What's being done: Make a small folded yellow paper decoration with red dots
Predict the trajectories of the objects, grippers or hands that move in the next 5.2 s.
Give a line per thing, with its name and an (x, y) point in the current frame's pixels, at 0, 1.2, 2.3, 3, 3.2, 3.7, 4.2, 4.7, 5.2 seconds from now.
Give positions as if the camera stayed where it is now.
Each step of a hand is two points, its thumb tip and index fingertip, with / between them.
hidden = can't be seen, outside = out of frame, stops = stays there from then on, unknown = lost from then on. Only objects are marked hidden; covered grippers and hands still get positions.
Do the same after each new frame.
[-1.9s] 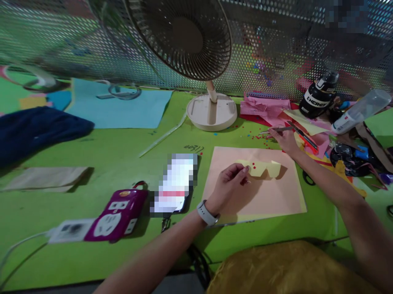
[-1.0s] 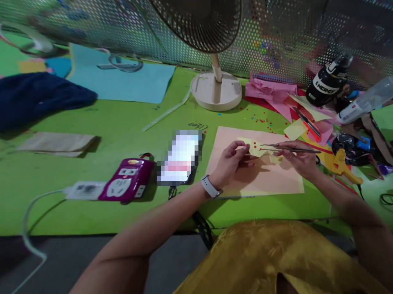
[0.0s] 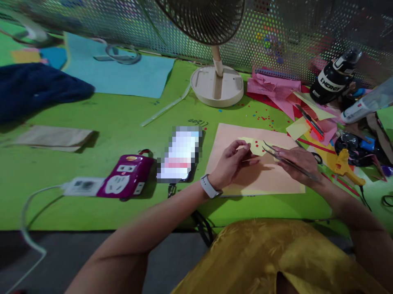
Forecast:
right hand: (278, 164)/(275, 156) (281, 157)/(276, 153) (280, 159)/(274, 156) (279, 160)/(274, 156) (277, 163)/(273, 158) (276, 165)/(270, 160) (276, 167)/(272, 161) (279, 164)/(271, 161) (275, 167)/(273, 160)

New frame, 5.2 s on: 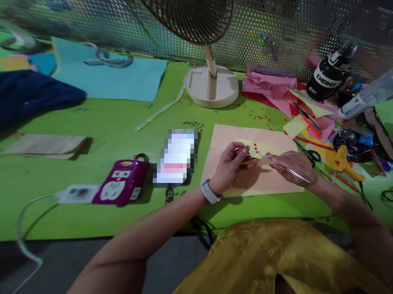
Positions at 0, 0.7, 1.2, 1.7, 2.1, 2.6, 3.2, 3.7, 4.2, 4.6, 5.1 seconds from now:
metal tweezers: (287, 169) (288, 169) (284, 172) (284, 172) (283, 173) (281, 174) (279, 176) (278, 178) (285, 151) stops
small red paper dot: (256, 151) (256, 152) (257, 152) (257, 152) (257, 152) (257, 152) (258, 152) (257, 153) (261, 158) stops
left hand: (251, 148)/(244, 149) (251, 148)/(245, 150) (251, 149)/(244, 150) (251, 149)/(245, 150) (251, 149)/(245, 150) (252, 149)/(245, 150) (251, 150)/(246, 152) (254, 152)/(245, 150) (259, 157)/(248, 152) (262, 164)/(252, 152) (260, 163)/(252, 152)
right hand: (273, 166)/(269, 160) (273, 167)/(269, 160) (272, 172)/(269, 167) (273, 171)/(269, 164) (272, 172)/(267, 169) (271, 172)/(266, 167) (269, 173)/(265, 172) (268, 177)/(263, 174) (270, 155)/(267, 146) stops

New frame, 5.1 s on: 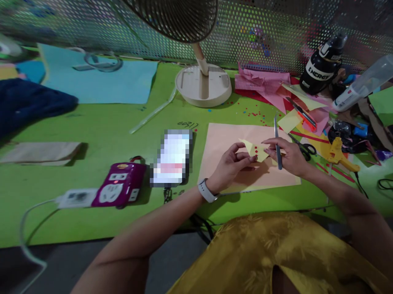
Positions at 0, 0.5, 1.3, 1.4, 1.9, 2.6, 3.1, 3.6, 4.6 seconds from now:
folded yellow paper cutout: (258, 150) (257, 152) (256, 152) (254, 150) (258, 138) (231, 143) (225, 143) (228, 140) (233, 140)
metal tweezers: (278, 146) (277, 147) (279, 145) (286, 138) (292, 135) (285, 144) (285, 155) (279, 156) (279, 156)
yellow hot glue gun: (337, 154) (337, 154) (337, 154) (337, 154) (337, 154) (337, 154) (337, 154) (337, 154) (307, 146)
small red paper dot: (256, 154) (255, 155) (254, 154) (254, 152) (250, 141) hidden hidden hidden hidden
left hand: (255, 158)/(247, 149) (256, 160)/(249, 151) (256, 157)/(246, 152) (254, 154)/(240, 150) (252, 152)/(249, 141) (250, 147)/(244, 149) (245, 144)/(242, 147) (245, 144)/(243, 146) (250, 147)/(248, 149)
right hand: (266, 151)/(260, 145) (265, 153)/(259, 147) (267, 150)/(261, 143) (270, 145)/(266, 136) (273, 144)/(270, 134) (274, 149)/(268, 144) (286, 158)/(273, 155) (340, 164)/(342, 155) (309, 160)/(307, 145)

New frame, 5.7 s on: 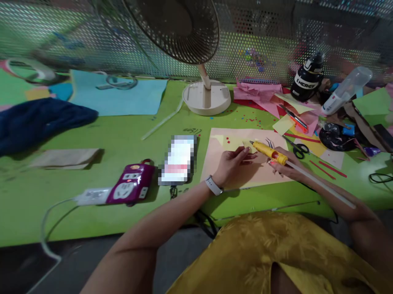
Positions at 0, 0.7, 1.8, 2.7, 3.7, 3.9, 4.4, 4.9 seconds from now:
yellow hot glue gun: (270, 153) (292, 145) (323, 147) (325, 147) (253, 149) stops
right hand: (269, 164)/(270, 160) (290, 156)/(292, 147) (273, 161)/(279, 158) (332, 155)/(335, 146) (259, 165)/(258, 162) stops

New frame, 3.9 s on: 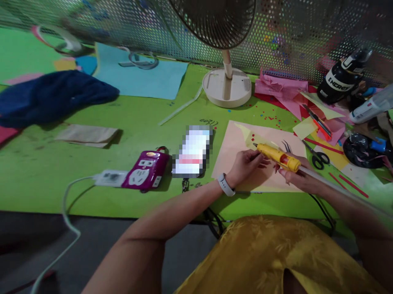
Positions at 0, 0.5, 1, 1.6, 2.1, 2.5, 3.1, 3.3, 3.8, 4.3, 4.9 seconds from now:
yellow hot glue gun: (278, 157) (278, 157) (277, 158) (277, 158) (277, 157) (277, 157) (277, 158) (277, 158) (277, 158) (298, 162) (343, 164)
right hand: (278, 172)/(277, 169) (277, 172)/(277, 169) (278, 172)/(278, 170) (277, 172)/(279, 170) (278, 172)/(279, 170) (279, 171)/(279, 170) (278, 172)/(279, 170) (278, 172)/(279, 169) (278, 173)/(279, 170) (290, 176)/(289, 167) (340, 172)/(345, 165)

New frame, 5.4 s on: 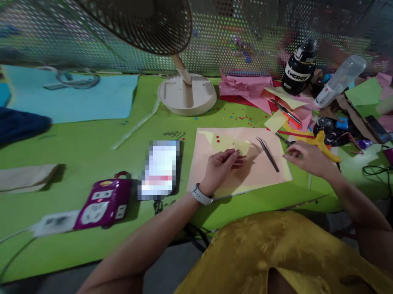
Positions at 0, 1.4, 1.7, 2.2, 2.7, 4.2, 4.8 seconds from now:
folded yellow paper cutout: (225, 143) (236, 146) (244, 141) (241, 143) stops
metal tweezers: (268, 154) (248, 137) (259, 138) (271, 115) (265, 127) (257, 104) (257, 106)
left hand: (241, 152)/(241, 155) (246, 159)/(249, 158) (231, 148)/(235, 146) (231, 147)/(233, 151) (232, 147)/(234, 153) stops
right hand: (288, 155)/(290, 154) (246, 149)/(249, 151) (255, 148)/(259, 149) (269, 126)/(263, 118) (269, 127)/(269, 128) (243, 108)/(245, 111) (243, 108)/(246, 113)

